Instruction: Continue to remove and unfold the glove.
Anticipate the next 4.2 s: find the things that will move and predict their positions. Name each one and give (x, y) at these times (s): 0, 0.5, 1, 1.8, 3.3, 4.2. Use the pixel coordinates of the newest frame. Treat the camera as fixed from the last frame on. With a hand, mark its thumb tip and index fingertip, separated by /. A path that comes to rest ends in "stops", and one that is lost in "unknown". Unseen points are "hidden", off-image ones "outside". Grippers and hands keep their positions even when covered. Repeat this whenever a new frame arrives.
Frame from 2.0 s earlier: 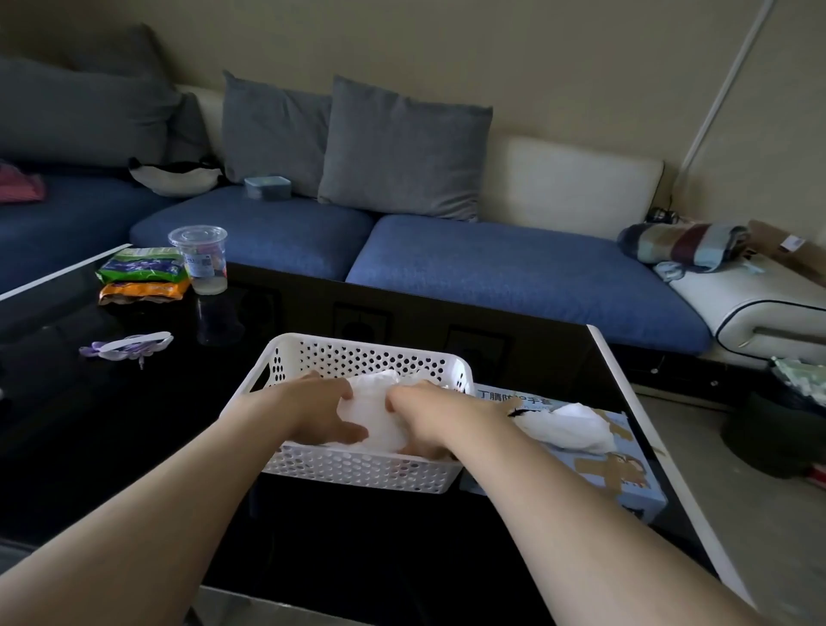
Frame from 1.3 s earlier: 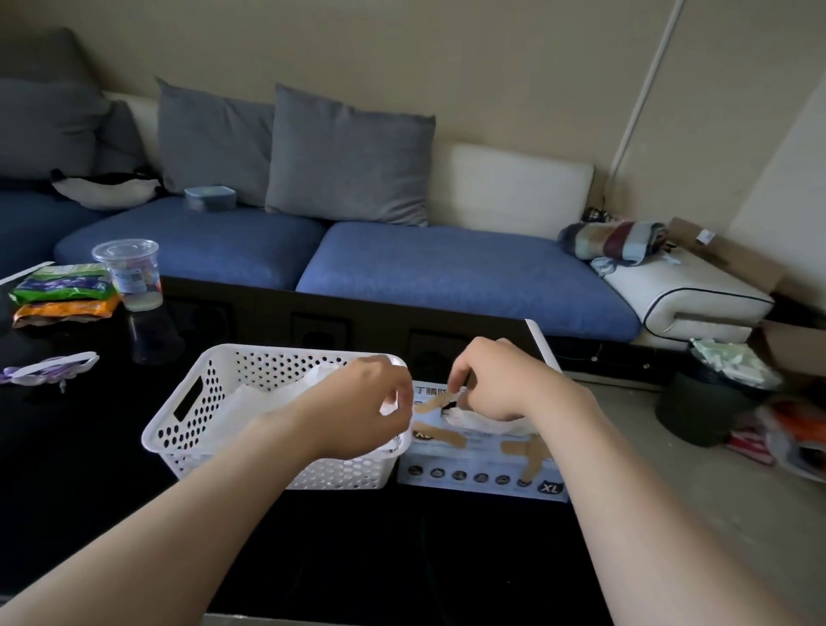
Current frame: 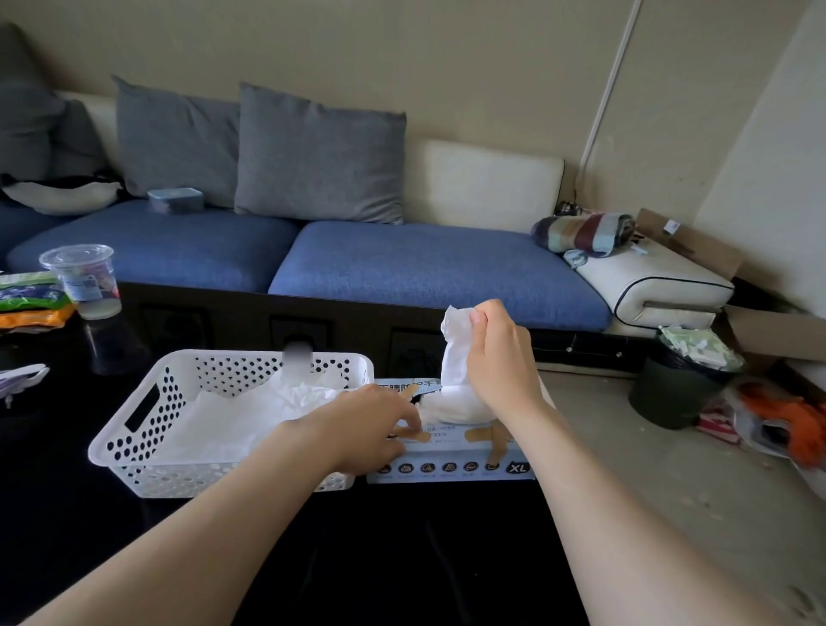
white disposable glove: (458, 358) (459, 356) (472, 326) (413, 390) (396, 393) (261, 413)
left hand: (407, 442)/(422, 426) (412, 461)/(452, 388) (412, 464)/(458, 412) (413, 322)/(408, 322) (352, 300)/(349, 324) (214, 351)/(186, 358)
right hand: (483, 311)/(477, 326) (487, 316)/(486, 326) (517, 280)/(506, 289) (403, 313)/(397, 322) (412, 367)/(426, 368) (298, 363)/(305, 364)

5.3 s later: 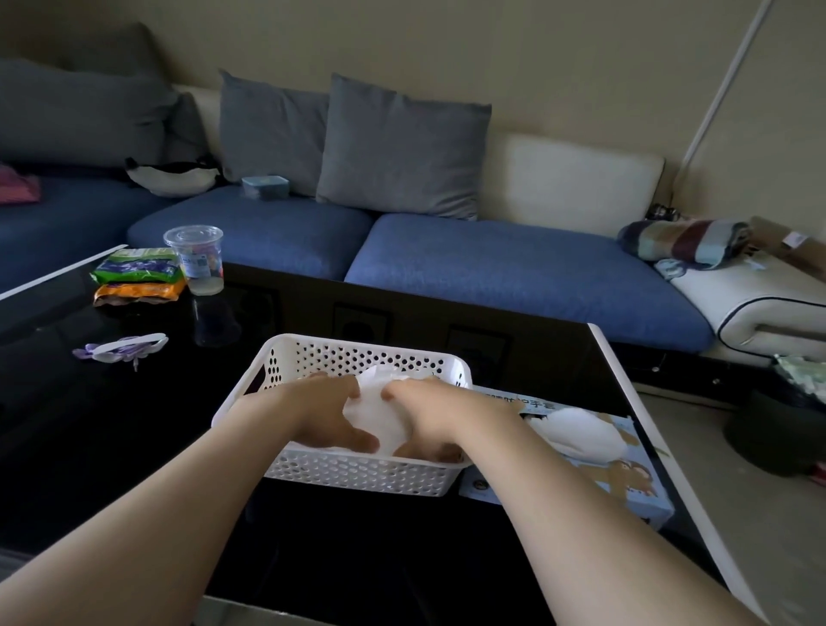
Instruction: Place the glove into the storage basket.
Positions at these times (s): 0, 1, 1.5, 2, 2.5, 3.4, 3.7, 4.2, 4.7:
white disposable glove: (374, 413) (416, 430) stops
white disposable glove: (580, 434) (557, 433) (568, 403) (590, 381) (623, 348) (585, 432) (568, 423) (538, 428) (491, 428)
left hand: (379, 441)/(357, 394) (539, 471)/(531, 424) (537, 468)/(516, 431) (540, 458)/(544, 426) (541, 458)/(542, 431) (513, 330)/(513, 352) (493, 295)/(467, 340) (450, 283)/(429, 335) (413, 323)/(408, 360)
right hand: (407, 454)/(391, 404) (568, 439)/(557, 422) (577, 357)/(569, 370) (622, 335)/(609, 342) (645, 333)/(637, 306) (531, 336)/(523, 340) (495, 374)/(505, 351) (509, 377)/(493, 393) (494, 375)/(487, 389)

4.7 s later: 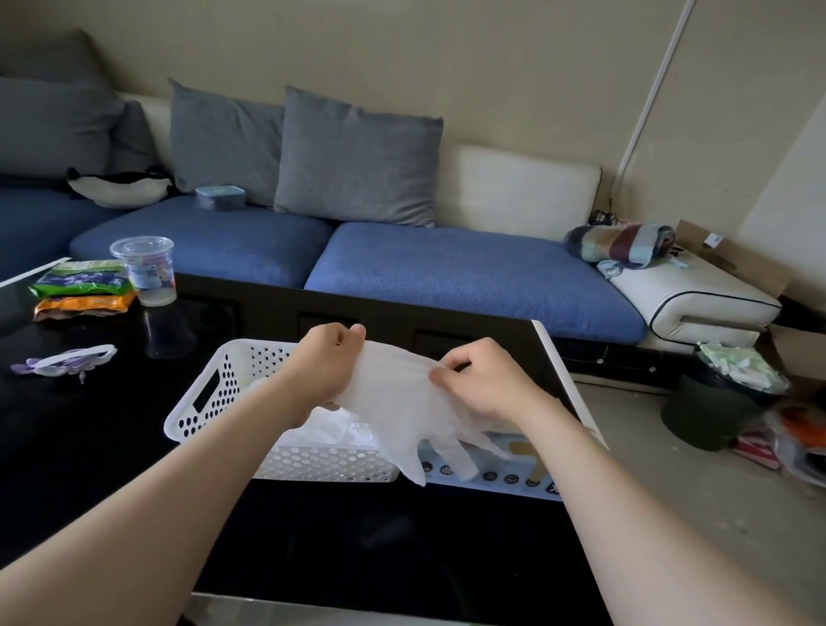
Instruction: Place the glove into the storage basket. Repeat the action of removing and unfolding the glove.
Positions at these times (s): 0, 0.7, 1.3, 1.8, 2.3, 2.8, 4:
white disposable glove: (407, 400) (300, 383) (279, 386) (298, 392) (320, 397) stops
white disposable glove: hidden (519, 413) (519, 413) (519, 413) (519, 413) (476, 414) (492, 376)
left hand: (357, 321)/(355, 356) (283, 339)/(267, 357) (270, 364)/(251, 356) (320, 430)/(320, 392) (337, 372)/(327, 386) (448, 410)/(442, 401) (473, 436)/(472, 400)
right hand: (434, 366)/(429, 380) (367, 353)/(386, 359) (339, 370)/(356, 353) (348, 442)/(355, 400) (355, 403)/(360, 384) (498, 426)/(495, 396) (531, 329)/(525, 348)

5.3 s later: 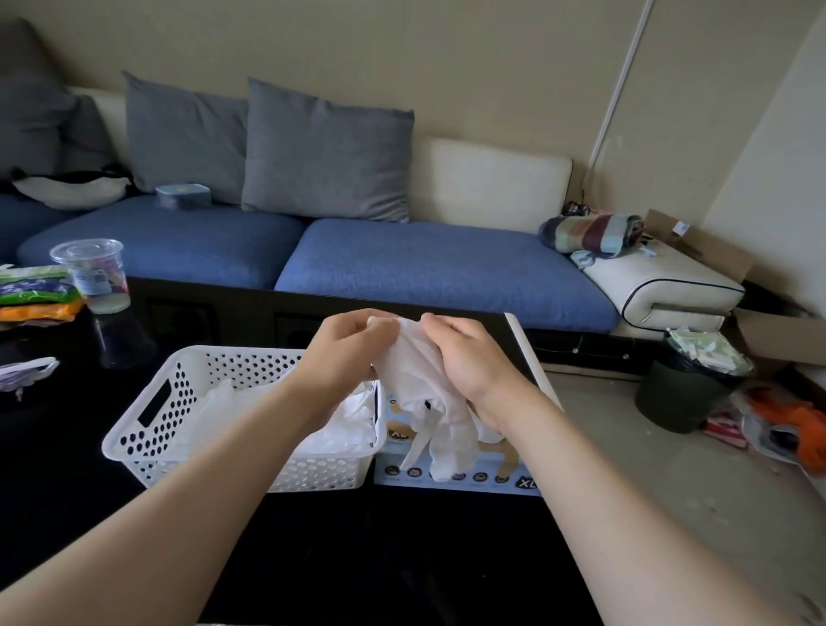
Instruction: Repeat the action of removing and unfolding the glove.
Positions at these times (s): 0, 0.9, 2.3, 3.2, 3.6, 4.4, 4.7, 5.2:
white disposable glove: (425, 391) (394, 389) (210, 406) (243, 405) (256, 410) stops
white disposable glove: hidden hidden (489, 410) (489, 410) (489, 410) (450, 399) (439, 353) (447, 328)
left hand: (391, 324)/(409, 333) (367, 308)/(373, 334) (212, 362)/(196, 371) (282, 432)/(271, 397) (295, 379)/(292, 370) (412, 447)/(425, 410) (413, 449)/(425, 413) (410, 396)/(430, 385)
right hand: (415, 312)/(415, 355) (406, 366)/(413, 365) (299, 357)/(315, 355) (300, 455)/(322, 422) (329, 386)/(332, 370) (453, 364)/(471, 394) (465, 316)/(470, 351) (480, 268)/(488, 318)

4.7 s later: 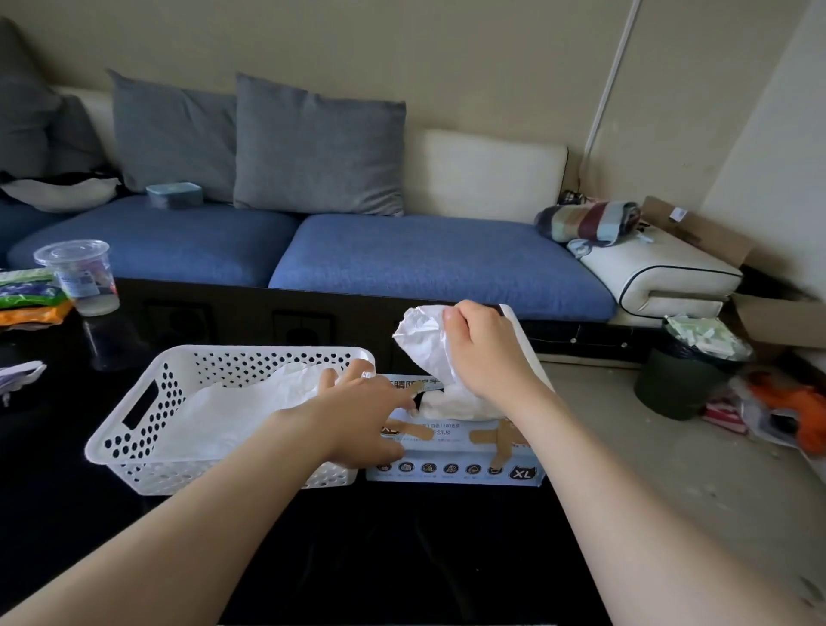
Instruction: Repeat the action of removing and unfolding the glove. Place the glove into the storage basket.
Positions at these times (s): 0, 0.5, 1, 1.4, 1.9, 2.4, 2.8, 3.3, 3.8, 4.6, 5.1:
white disposable glove: (430, 346) (435, 321) (396, 383) (374, 390) (384, 397) (338, 385) (274, 410) (255, 418) (279, 415) (234, 410) (234, 410)
white disposable glove: hidden hidden hidden hidden hidden hidden (465, 400) (465, 400) (465, 400) (465, 400) (436, 406)
left hand: (404, 444)/(417, 407) (399, 391)/(421, 379) (365, 322)/(386, 328) (325, 287)/(345, 310) (370, 323)/(365, 341) (297, 322)/(298, 350) (229, 353)/(205, 378) (200, 364)/(173, 371) (268, 422)/(261, 405) (295, 375)/(281, 376) (418, 426)/(412, 392)
right hand: (454, 308)/(460, 343) (466, 258)/(475, 309) (388, 301)/(375, 348) (382, 351)/(372, 353) (402, 350)/(403, 365) (362, 325)/(370, 336) (291, 345)/(317, 355) (281, 358)/(288, 352) (289, 454)/(292, 393) (321, 380)/(324, 385) (440, 416)/(435, 393)

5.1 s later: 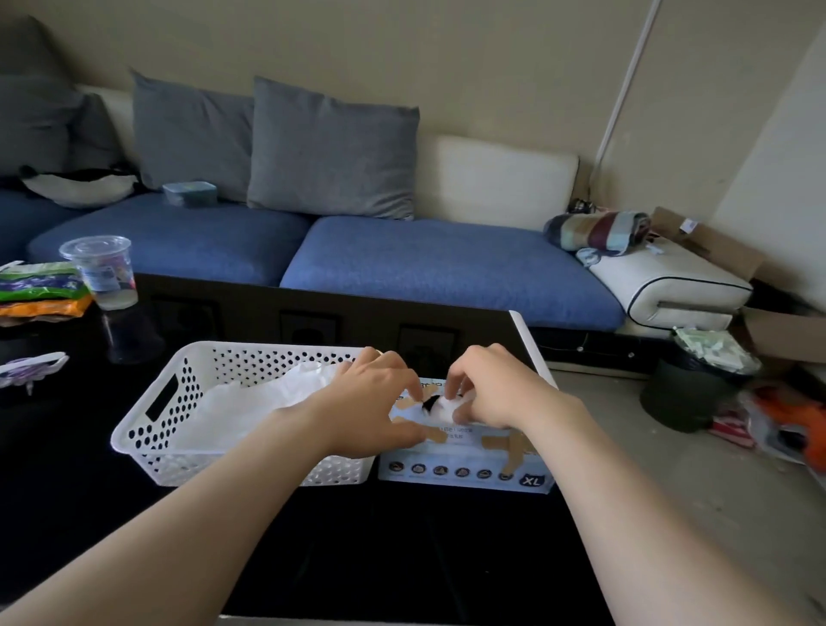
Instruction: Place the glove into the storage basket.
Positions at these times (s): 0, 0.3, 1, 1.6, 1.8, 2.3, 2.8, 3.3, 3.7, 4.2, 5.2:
white disposable glove: (449, 409) (459, 404) (460, 351) (447, 344) (444, 380) (403, 378) (378, 367) (381, 377) (403, 375) (375, 396) (262, 406)
left hand: (431, 428)/(426, 395) (438, 434)/(429, 409) (433, 443)/(427, 410) (419, 367)/(424, 344) (407, 336)/(413, 317) (351, 291)/(359, 297) (335, 283)/(344, 290) (322, 290)/(343, 296) (367, 300)/(372, 308) (327, 318)/(329, 327) (218, 356)/(227, 363)
right hand: (451, 419)/(447, 396) (454, 380)/(457, 393) (494, 309)/(486, 322) (465, 278)/(470, 318) (450, 304)/(462, 341) (395, 374)/(383, 347) (400, 367)/(396, 360) (394, 367)/(392, 345) (431, 332)/(428, 348) (389, 346)/(396, 349) (292, 349)/(308, 345)

